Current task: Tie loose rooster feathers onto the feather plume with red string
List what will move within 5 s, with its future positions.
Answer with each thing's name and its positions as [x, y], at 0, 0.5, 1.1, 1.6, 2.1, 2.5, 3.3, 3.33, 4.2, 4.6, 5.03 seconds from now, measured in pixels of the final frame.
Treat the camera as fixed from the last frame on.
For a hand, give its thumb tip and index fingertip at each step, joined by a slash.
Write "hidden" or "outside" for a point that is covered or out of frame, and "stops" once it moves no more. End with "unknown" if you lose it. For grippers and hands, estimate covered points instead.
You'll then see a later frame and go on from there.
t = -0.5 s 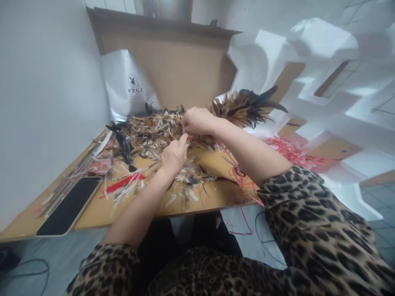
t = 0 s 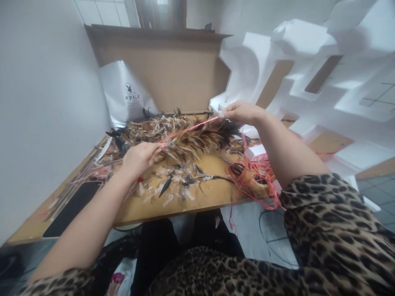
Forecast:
brown and black feather plume: [196, 138] [186, 87] [187, 98] [183, 101] [186, 98] [179, 96] [179, 97] [180, 97] [167, 101] stops
red string: [191, 127] [183, 135] [173, 145] [169, 144] [176, 140] [178, 141] [174, 143] [173, 143] [181, 151] [181, 151] hidden
small brown feather tuft: hidden hidden hidden hidden hidden hidden hidden hidden [206, 137] [191, 129] [170, 140]
left hand: [161, 153]/[163, 148] [157, 142]/[154, 145] [174, 144]/[171, 146] [170, 146]/[169, 144] [177, 145]/[175, 140] [182, 147]/[181, 144] [176, 145]/[175, 147] [176, 145]/[175, 147] [168, 145]/[167, 146] stops

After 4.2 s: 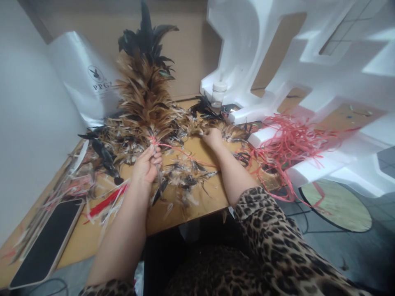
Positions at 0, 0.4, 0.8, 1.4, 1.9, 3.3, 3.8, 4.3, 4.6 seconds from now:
brown and black feather plume: [144, 84] [142, 86] [146, 87] [147, 87] [157, 80] [187, 103] [196, 143] [195, 101] [153, 65]
red string: [176, 148] [176, 148] hidden hidden hidden [159, 146] [165, 139] [171, 144] [173, 146]
small brown feather tuft: [202, 127] [184, 120] [158, 139] [158, 140] hidden hidden hidden hidden hidden
left hand: [156, 144]/[156, 146] [156, 145]/[155, 148] [158, 146]/[157, 146] [159, 146]/[159, 147] [159, 147]/[161, 143] [158, 151]/[159, 145] [154, 162]/[164, 145] [116, 166]/[121, 159] [126, 147]/[126, 151]
right hand: [202, 136]/[204, 137] [182, 133]/[185, 132] [156, 144]/[160, 143] [156, 142]/[162, 144] [154, 141]/[160, 143] [162, 148]/[165, 150] [169, 127]/[173, 121] unknown

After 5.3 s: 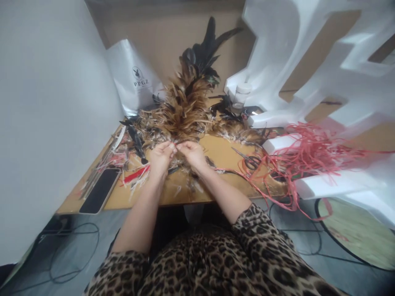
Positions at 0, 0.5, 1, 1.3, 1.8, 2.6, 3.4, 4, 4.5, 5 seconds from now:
brown and black feather plume: [188, 95] [187, 100] [186, 95] [184, 90] [169, 95] [167, 99] [182, 105] [179, 104] [179, 101] [173, 97]
red string: [177, 145] [176, 143] [179, 141] [182, 143] [191, 146] [195, 151] [195, 151] hidden hidden [180, 151]
small brown feather tuft: hidden hidden hidden hidden hidden [251, 136] [188, 141] [183, 143] [182, 144] hidden
left hand: [177, 144]/[175, 146] [173, 145]/[172, 142] [178, 148]/[178, 142] [183, 147]/[185, 146] [177, 148]/[176, 149] [176, 146]/[174, 149] [185, 152]/[184, 152] [184, 152]/[184, 152] [183, 152]/[184, 152] [175, 150]/[177, 152]
right hand: [177, 146]/[178, 148] [175, 146]/[176, 148] [178, 143]/[183, 149] [182, 146]/[185, 150] [211, 141]/[211, 146] [250, 140]/[251, 142] [192, 146]/[194, 147] [184, 149]/[186, 149] [181, 147]/[184, 150] [181, 153]/[180, 157]

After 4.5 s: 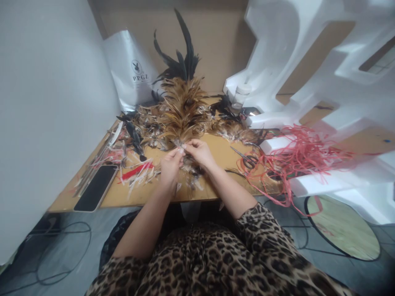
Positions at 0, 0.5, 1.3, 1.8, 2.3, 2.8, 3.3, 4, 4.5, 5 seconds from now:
brown and black feather plume: [182, 99] [176, 94] [214, 123] [195, 142] [166, 79] [180, 75] [183, 88] [188, 89] [194, 83] [176, 90]
red string: hidden [181, 149] [177, 144] [179, 131] [193, 140] [180, 146] [177, 147] [178, 145] [184, 145] [189, 144]
left hand: [185, 150]/[185, 150] [176, 147]/[178, 150] [176, 153]/[178, 147] [157, 159]/[166, 150] [130, 155]/[125, 157] [170, 142]/[166, 144] [178, 148]/[174, 146] [179, 151]/[178, 142] [185, 146]/[188, 145] [181, 142]/[180, 145]
right hand: [182, 145]/[186, 148] [182, 151]/[181, 155] [177, 137]/[177, 140] [188, 127]/[192, 124] [245, 140]/[246, 139] [193, 147]/[191, 141] [177, 149]/[177, 150] [176, 145]/[179, 148] [185, 145]/[187, 150] [198, 143]/[199, 149]

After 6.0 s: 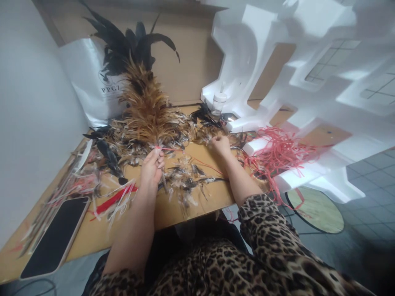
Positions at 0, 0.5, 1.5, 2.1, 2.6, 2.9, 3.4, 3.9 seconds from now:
brown and black feather plume: [144, 97] [141, 99] [144, 93] [147, 94] [156, 92] [157, 92] [154, 91] [153, 89]
red string: [188, 157] [188, 157] hidden hidden hidden hidden hidden [161, 151]
small brown feather tuft: [212, 134] [195, 132] [157, 140] [160, 140] hidden hidden hidden hidden
right hand: [212, 142]/[211, 144] [193, 140]/[198, 139] [154, 151]/[162, 149] [157, 148]/[164, 149] [160, 148]/[165, 150] [161, 148]/[164, 148] [160, 147]/[165, 151] [156, 153]/[158, 156]

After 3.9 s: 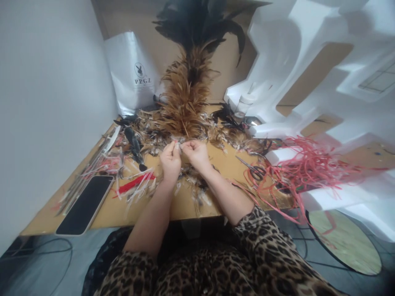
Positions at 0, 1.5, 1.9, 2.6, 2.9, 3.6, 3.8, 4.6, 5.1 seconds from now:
brown and black feather plume: [188, 82] [256, 112] [198, 74] [193, 85] [190, 87] [203, 80] [205, 79] [193, 75] [187, 80]
red string: [184, 145] [310, 102] [223, 143] [183, 147] [181, 146] [183, 143] [184, 142] [185, 143] [192, 148]
left hand: [179, 146]/[180, 143] [192, 158]/[191, 156] [183, 149]/[182, 148] [182, 144]/[178, 143] [182, 144]/[177, 143] [183, 148]/[182, 140] [187, 148]/[184, 140] [185, 146]/[187, 146] [184, 146]/[183, 148]
right hand: [180, 146]/[181, 149] [313, 69]/[318, 95] [260, 135]/[259, 135] [184, 144]/[183, 147] [183, 148]/[181, 150] [182, 144]/[182, 145] [184, 143]/[185, 143] [187, 144]/[188, 146] [195, 155]/[197, 162]

